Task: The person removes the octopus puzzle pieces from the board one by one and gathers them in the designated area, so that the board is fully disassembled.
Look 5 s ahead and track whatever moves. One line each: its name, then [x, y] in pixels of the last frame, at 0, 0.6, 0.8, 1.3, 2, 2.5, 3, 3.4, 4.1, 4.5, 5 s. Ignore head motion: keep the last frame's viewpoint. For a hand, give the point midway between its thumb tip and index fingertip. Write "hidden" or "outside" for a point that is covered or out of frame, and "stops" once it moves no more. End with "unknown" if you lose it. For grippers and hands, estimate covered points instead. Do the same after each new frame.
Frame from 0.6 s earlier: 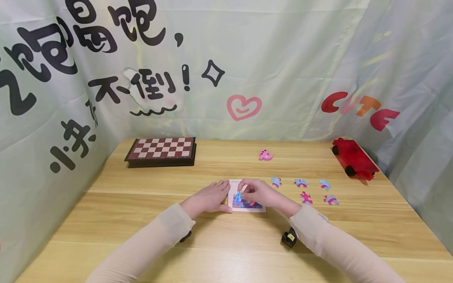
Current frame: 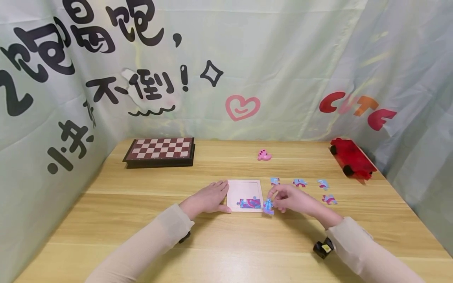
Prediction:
blue and purple corner puzzle piece: [268, 208] [285, 225] stops
purple and magenta edge puzzle piece: [245, 204] [245, 204] [245, 204] [245, 204] [245, 204] [245, 204] [244, 204] [245, 203] [253, 199] [279, 201] [308, 220]
right hand: [274, 203] [292, 220] [292, 221] [289, 215] [258, 199] [251, 202] [252, 204] [253, 201] [264, 198] [288, 199] [317, 217]

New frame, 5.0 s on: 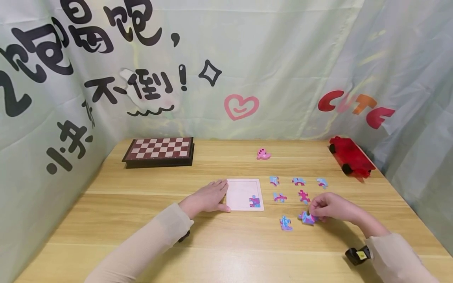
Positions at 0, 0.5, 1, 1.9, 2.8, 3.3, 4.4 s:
purple and magenta edge puzzle piece: [307, 219] [315, 224] stops
purple, pink and blue corner puzzle piece: [255, 202] [255, 202] [255, 202] [255, 202] [255, 202] [255, 202] [308, 203]
right hand: [316, 215] [322, 220] [312, 207] [262, 196] [260, 197] [260, 197] [316, 197]

